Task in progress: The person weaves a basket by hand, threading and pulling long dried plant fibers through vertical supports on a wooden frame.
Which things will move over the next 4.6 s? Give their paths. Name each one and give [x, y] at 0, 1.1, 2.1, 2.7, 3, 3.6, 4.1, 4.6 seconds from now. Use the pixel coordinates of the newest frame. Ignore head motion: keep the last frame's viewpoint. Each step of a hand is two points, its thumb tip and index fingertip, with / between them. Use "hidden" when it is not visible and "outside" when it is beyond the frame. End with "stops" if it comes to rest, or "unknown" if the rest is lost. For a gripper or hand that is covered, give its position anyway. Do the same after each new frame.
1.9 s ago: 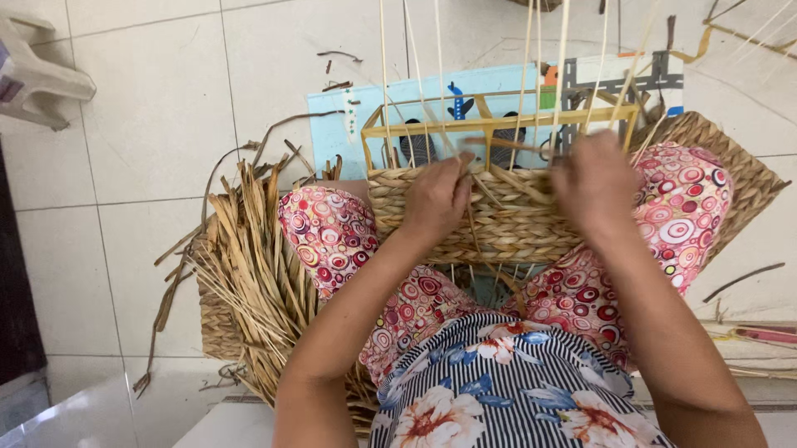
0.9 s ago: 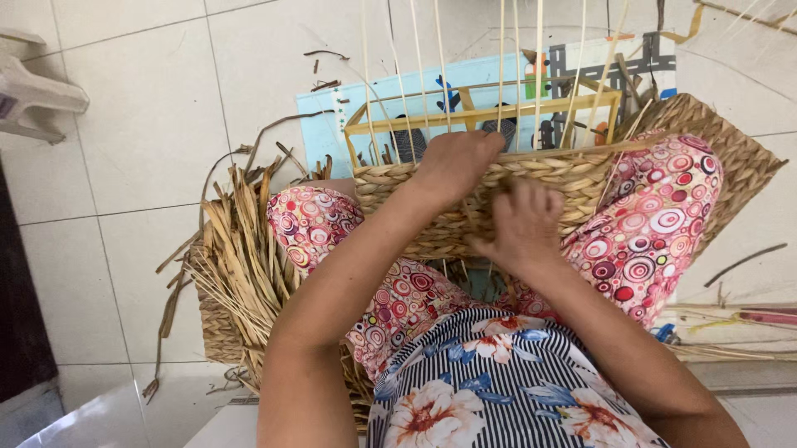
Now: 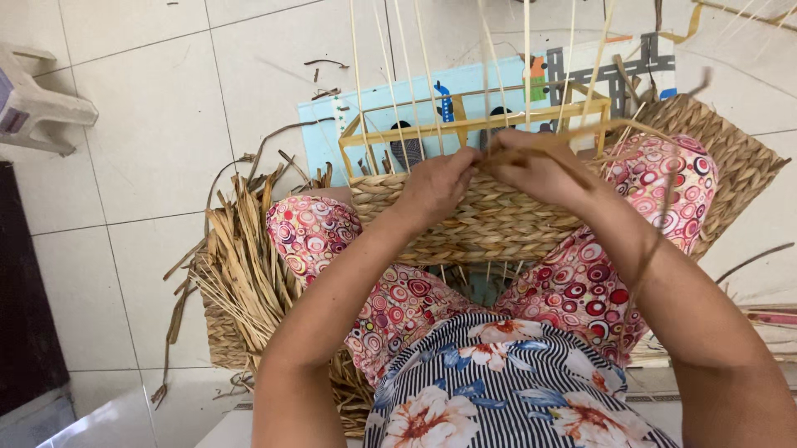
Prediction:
partly woven basket on frame: [473, 193] [468, 188] [471, 191] [490, 183] [500, 179] [488, 182] [472, 188] [472, 188]
dried fiber strand: [585, 168] [626, 164] [458, 111] hidden hidden hidden hidden hidden
long dried fiber strand: hidden hidden hidden hidden hidden [295, 232] [500, 246] [553, 174]
left hand: [474, 169]/[477, 157] [489, 163]/[499, 152] [505, 163]/[511, 158] [513, 165]/[522, 155] [513, 167]/[514, 166] [292, 248]/[293, 245] [443, 291]/[451, 244] [387, 179]/[387, 171]
right hand: [492, 167]/[491, 156] [529, 187]/[536, 171] [532, 193]/[527, 165] [570, 173]/[567, 168] [598, 184]/[613, 181] [564, 218]/[569, 198] [476, 263]/[465, 231] [654, 192]/[656, 175]

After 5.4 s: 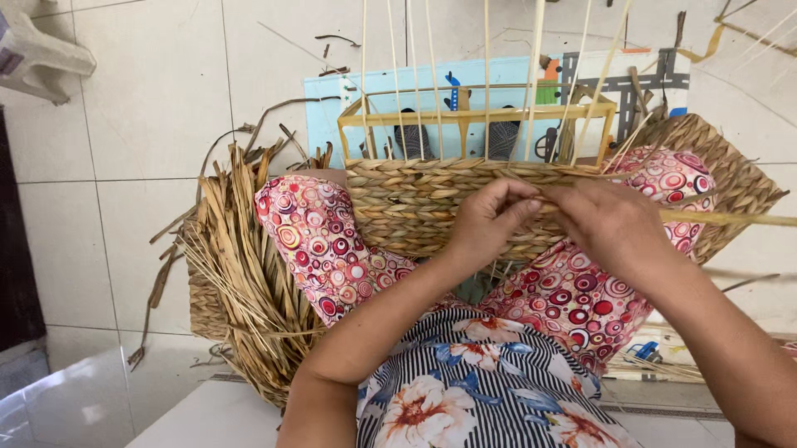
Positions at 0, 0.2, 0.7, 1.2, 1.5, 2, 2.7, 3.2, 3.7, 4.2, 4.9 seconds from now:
long dried fiber strand: [697, 217] [703, 221] [705, 185] [688, 162] [701, 161] [689, 185] [713, 203] [739, 138] [682, 135] [705, 126] [692, 100]
left hand: [534, 204]/[535, 196] [536, 196]/[532, 187] [505, 179]/[502, 174] [512, 154]/[526, 135] [515, 173]/[525, 161] [512, 158]/[511, 149] [520, 157]/[517, 159] [537, 170]/[539, 159] [534, 167]/[537, 151] [547, 158]/[546, 151] [560, 172]/[561, 160]
right hand: [551, 218]/[551, 193] [551, 210]/[553, 193] [532, 175]/[534, 158] [535, 199]/[550, 185] [557, 174]/[561, 157] [527, 177]/[530, 163] [597, 169]/[597, 163] [602, 157]/[605, 147] [573, 147]/[561, 152] [590, 163]/[599, 149] [597, 166]/[605, 157]

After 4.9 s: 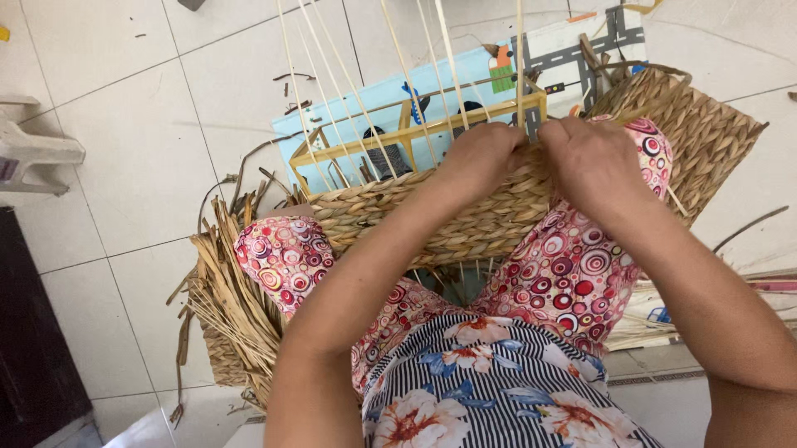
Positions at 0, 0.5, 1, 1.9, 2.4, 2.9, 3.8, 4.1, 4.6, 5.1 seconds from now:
long dried fiber strand: [629, 72] [586, 119] [619, 57] [577, 149] [568, 127] [607, 86] [521, 69] [498, 73] [488, 107] [610, 113]
left hand: [520, 163]/[519, 152] [514, 159]/[513, 151] [522, 149]/[522, 140] [524, 143]/[524, 124] [543, 146]/[535, 135] [545, 153]/[541, 139] [530, 152]/[530, 154] [529, 151]/[535, 145] [525, 163]/[531, 151] [525, 152]/[528, 149]
right hand: [553, 152]/[558, 142] [536, 152]/[532, 130] [672, 122]/[650, 153] [575, 148]/[577, 132] [567, 137]/[587, 126] [562, 121]/[557, 114] [569, 121]/[573, 123] [575, 108]/[583, 108] [605, 106]/[615, 106] [652, 84]/[638, 66]

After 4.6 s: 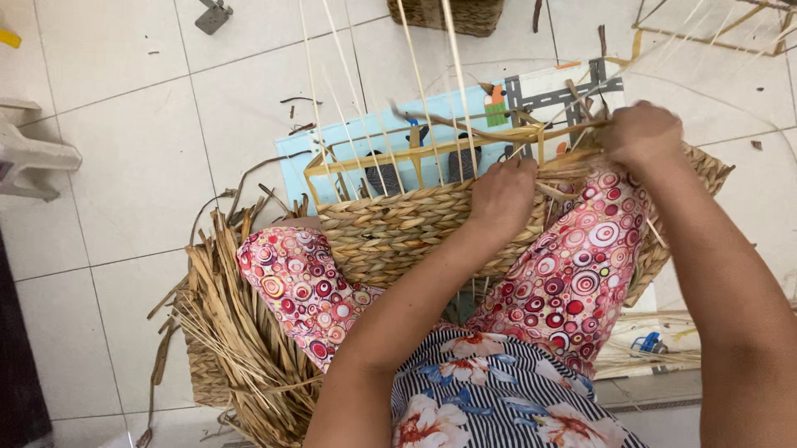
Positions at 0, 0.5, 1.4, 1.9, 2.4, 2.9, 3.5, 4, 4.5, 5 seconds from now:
partly woven basket on frame: [430, 209] [428, 210] [426, 205] [433, 208] [432, 216] [422, 213] [422, 216] [410, 215] [403, 233] [416, 219]
long dried fiber strand: [486, 133] [597, 143] [628, 139] [697, 135] [498, 258] [515, 211] [585, 172] [566, 128] [493, 178] [520, 188]
left hand: [520, 186]/[525, 175] [520, 176]/[523, 173] [527, 174]/[523, 171] [527, 145]/[522, 137] [514, 99]/[501, 88] [503, 183]/[521, 172] [502, 185]/[519, 167] [508, 195]/[508, 184] [505, 176]/[488, 177] [512, 184]/[506, 173]
right hand: [593, 136]/[601, 137] [635, 118]/[622, 101] [707, 88]/[707, 94] [747, 105]/[721, 116] [424, 425]/[395, 404] [492, 254]/[487, 248] [543, 186]/[545, 172] [530, 165]/[528, 167] [510, 170]/[503, 183] [534, 145]/[527, 155]

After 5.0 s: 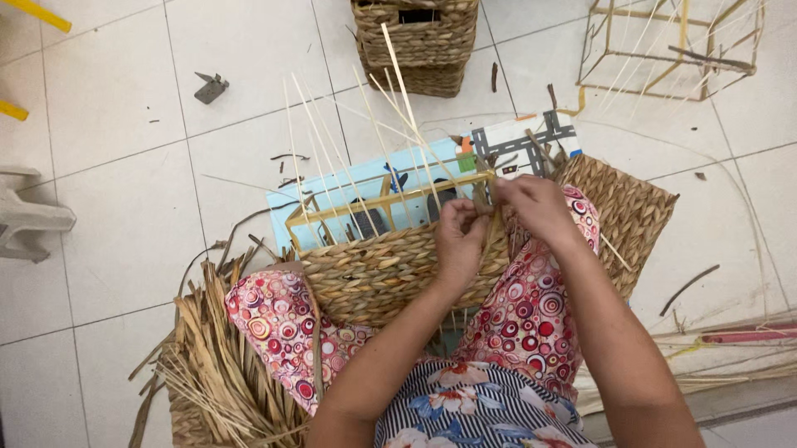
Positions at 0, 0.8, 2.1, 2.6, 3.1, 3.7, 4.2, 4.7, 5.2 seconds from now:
long dried fiber strand: [492, 218] [488, 245] [470, 275] [489, 292] [414, 207] [387, 238] [389, 236] [458, 212] [484, 217]
left hand: [484, 215]/[477, 206] [486, 225]/[474, 204] [494, 211]/[484, 186] [503, 227]/[497, 226] [350, 227]/[301, 188] [471, 222]/[456, 224] [455, 214]/[463, 202] [433, 207]/[436, 200] [463, 216]/[465, 215]
right hand: [499, 180]/[496, 188] [478, 199]/[471, 187] [509, 208]/[501, 198] [513, 204]/[498, 198] [481, 200]/[485, 194] [488, 186]/[486, 184] [485, 184]/[485, 183] [464, 201]/[470, 197] [477, 200]/[481, 194]

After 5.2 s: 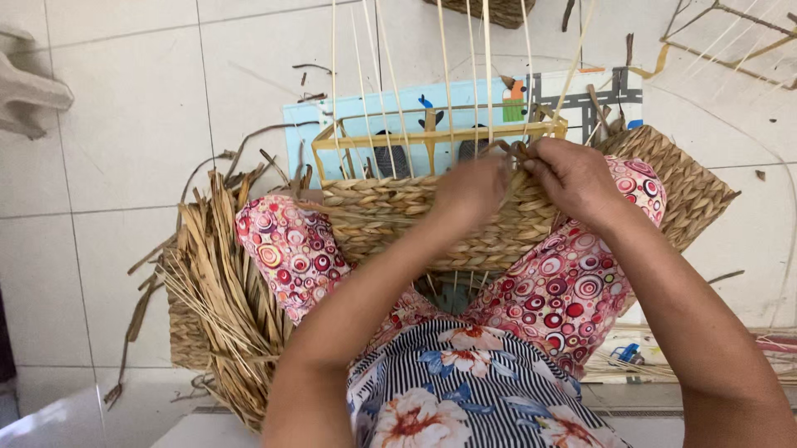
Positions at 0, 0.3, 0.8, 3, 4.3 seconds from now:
partly woven basket on frame: [436, 197] [449, 197] [454, 197] [457, 184] [464, 193]
long dried fiber strand: [513, 187] [524, 194] [515, 202] [507, 227] [487, 245]
left hand: [503, 181]/[505, 181] [521, 181]/[522, 182] [473, 189]/[480, 181] [353, 221]/[306, 186] [366, 216]/[320, 183]
right hand: [528, 167]/[533, 161] [537, 173]/[534, 165] [527, 168]/[522, 157] [582, 189]/[581, 178] [554, 161]/[548, 143]

